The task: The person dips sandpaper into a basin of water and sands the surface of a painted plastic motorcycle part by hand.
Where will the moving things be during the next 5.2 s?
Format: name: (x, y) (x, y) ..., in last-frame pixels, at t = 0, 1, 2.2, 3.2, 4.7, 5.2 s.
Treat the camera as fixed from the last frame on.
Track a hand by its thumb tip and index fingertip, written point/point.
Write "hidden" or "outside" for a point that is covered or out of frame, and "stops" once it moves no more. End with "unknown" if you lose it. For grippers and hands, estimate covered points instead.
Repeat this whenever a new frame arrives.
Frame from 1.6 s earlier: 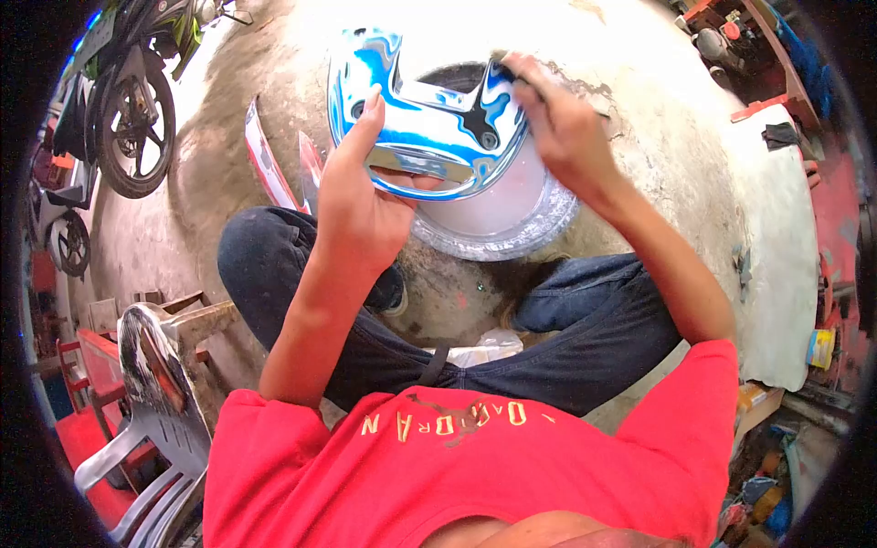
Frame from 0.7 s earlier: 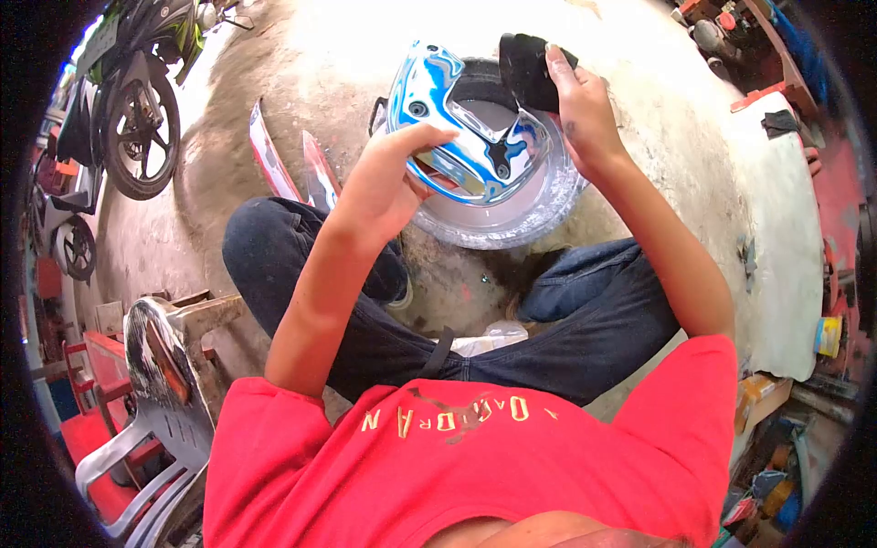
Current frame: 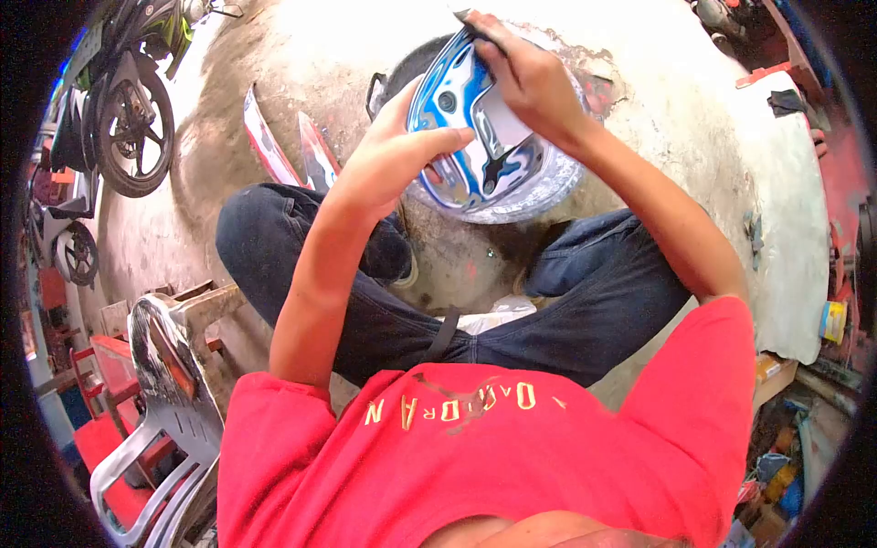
blue and white plastic motorcycle part: (463, 137) (420, 102) (434, 84) (429, 86) (424, 83) (420, 81)
dark sandpaper piece: (477, 30) (474, 168) (504, 48) (507, 56) (444, 100) (494, 50)
left hand: (468, 133)/(460, 90) (407, 87)/(401, 80) (396, 69)/(424, 60) (384, 74)/(418, 63) (375, 73)/(406, 58) (375, 68)/(406, 54)
right hand: (480, 67)/(458, 34) (473, 172)/(479, 169) (511, 68)/(504, 55) (507, 69)/(501, 55) (470, 140)/(437, 106) (499, 78)/(485, 46)

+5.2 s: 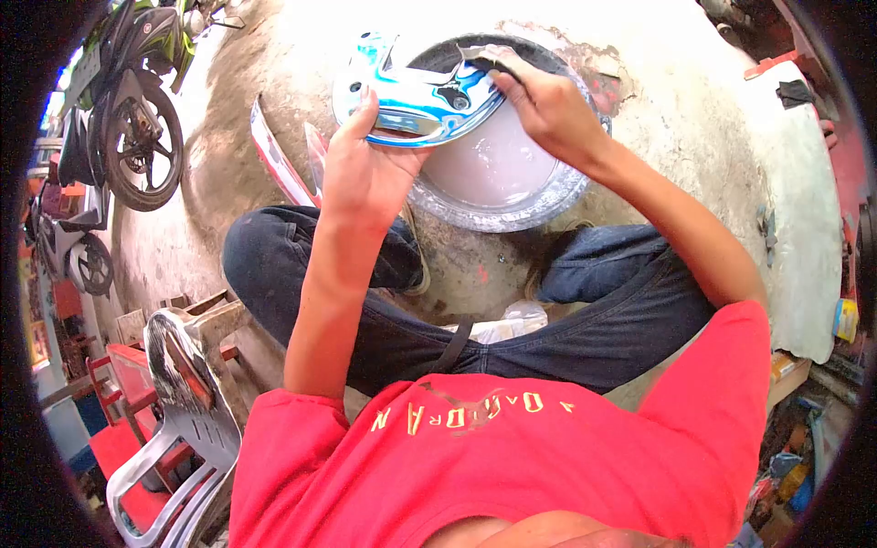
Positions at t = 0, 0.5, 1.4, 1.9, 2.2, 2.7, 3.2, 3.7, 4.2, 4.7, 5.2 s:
dark sandpaper piece: (488, 62) (426, 113) (483, 57) (428, 106) (424, 115) (486, 50) (423, 123) (480, 56) (426, 111) (483, 60) (461, 83)
right hand: (495, 91)/(478, 57) (459, 142)/(424, 112) (497, 82)/(479, 57) (466, 142)/(428, 115) (466, 143)/(428, 111) (498, 82)/(483, 60) (458, 161)/(424, 137) (504, 93)/(479, 54) (469, 146)/(427, 117) (503, 84)/(480, 52) (486, 109)/(463, 80)

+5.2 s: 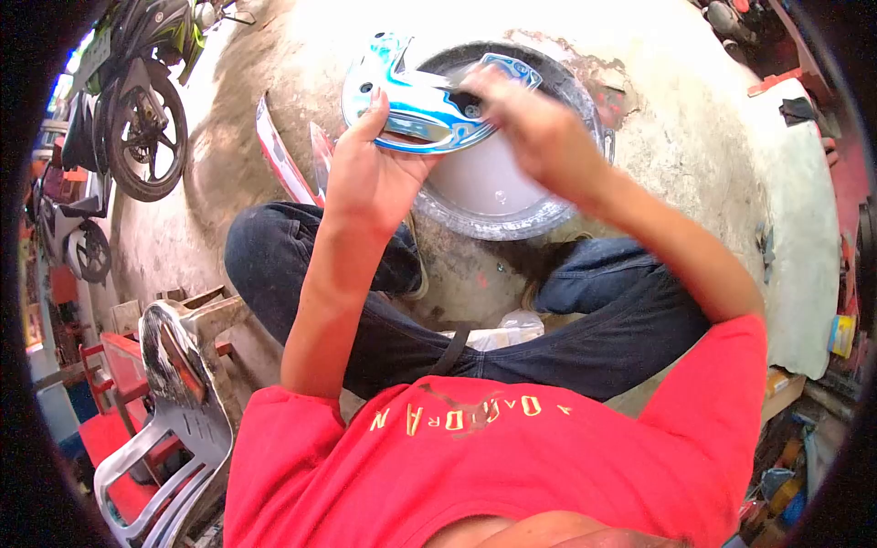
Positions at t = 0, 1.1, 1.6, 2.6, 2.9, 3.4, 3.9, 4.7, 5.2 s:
dark sandpaper piece: (471, 90) (432, 121) (496, 62) (497, 62) (471, 86) (481, 81) (447, 114) (522, 57) (438, 127)
right hand: (495, 118)/(474, 88) (468, 156)/(435, 127) (511, 91)/(495, 65) (514, 83)/(498, 50) (493, 118)/(470, 91) (502, 109)/(478, 71) (489, 142)/(451, 117) (532, 86)/(510, 57) (483, 153)/(442, 128)

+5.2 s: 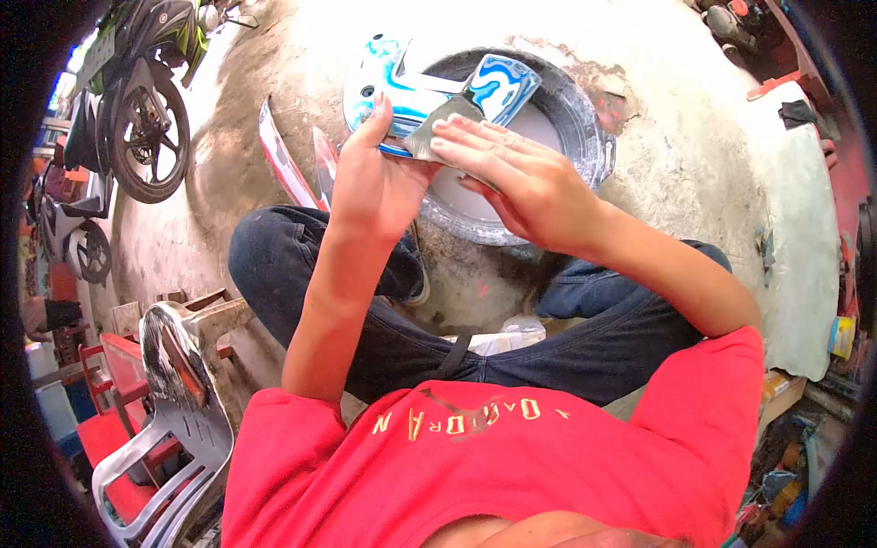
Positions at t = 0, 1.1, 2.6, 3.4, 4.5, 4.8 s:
dark sandpaper piece: (444, 132) (463, 97) (489, 78) (456, 105) (505, 183) (503, 142)
right hand: (488, 158)/(448, 133) (500, 130)/(465, 101) (510, 109)/(485, 74) (483, 141)/(455, 108) (501, 189)/(508, 188) (495, 129)/(502, 134)

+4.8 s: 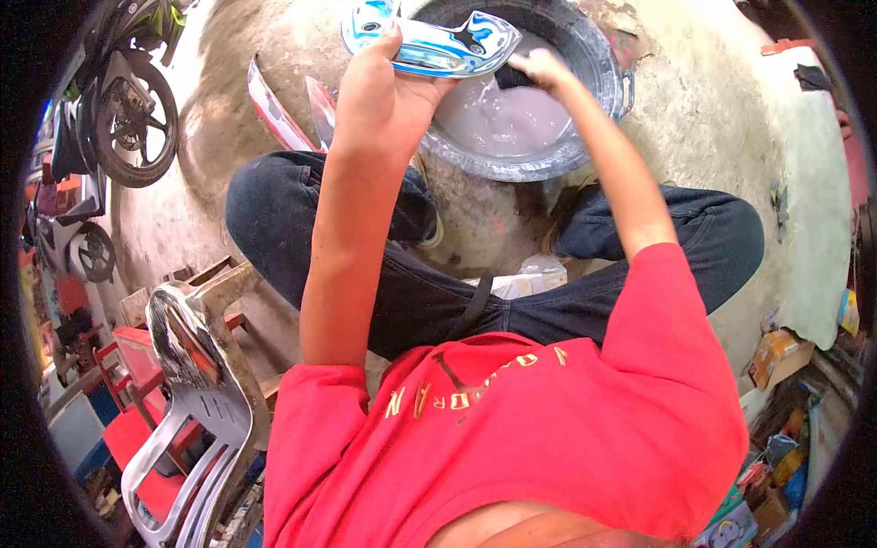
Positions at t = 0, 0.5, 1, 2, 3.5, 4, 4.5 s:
blue and white plastic motorcycle part: (432, 44) (430, 51) (456, 43) (447, 42) (443, 40) (444, 38) (470, 52)
dark sandpaper piece: (514, 75) (459, 59) (516, 9) (503, 11) outside (478, 28) (500, 9)
left hand: (391, 22)/(417, 10) (396, 34)/(421, 19) (415, 25)/(446, 15) (405, 21)/(435, 9) (396, 26)/(430, 10) (401, 23)/(437, 9) (432, 33)/(456, 17)
right hand: (505, 62)/(512, 67) (494, 84)/(459, 52) (522, 41)/(508, 22) (515, 44)/(499, 15) (527, 27)/(514, 2) (494, 68)/(469, 29) (518, 41)/(502, 18)

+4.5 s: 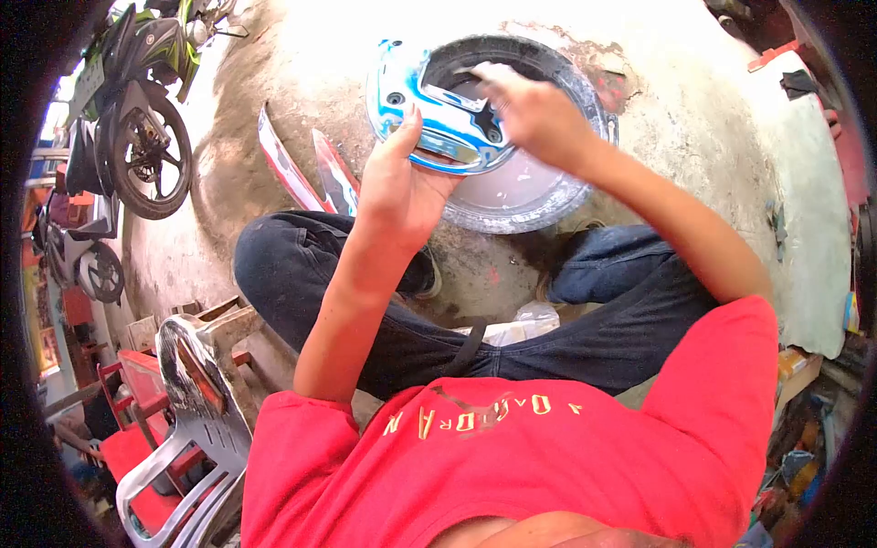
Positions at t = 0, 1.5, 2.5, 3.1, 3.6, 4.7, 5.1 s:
blue and white plastic motorcycle part: (445, 122) (412, 104) (410, 103) (410, 106) (413, 105) (426, 108) (429, 110)
dark sandpaper piece: (477, 74) (452, 101) (434, 118) (457, 90) (445, 103) (523, 38) (520, 47)
left hand: (411, 108)/(434, 89) (363, 98)/(395, 76) (368, 100)/(400, 81) (367, 95)/(400, 75) (375, 95)/(412, 77) (383, 97)/(411, 76) (387, 99)/(415, 78)
right hand: (493, 104)/(479, 82) (468, 139)/(442, 103) (463, 156)/(430, 125) (482, 118)/(451, 88) (484, 134)/(448, 106) (524, 31)/(512, 16) (521, 53)/(520, 35)

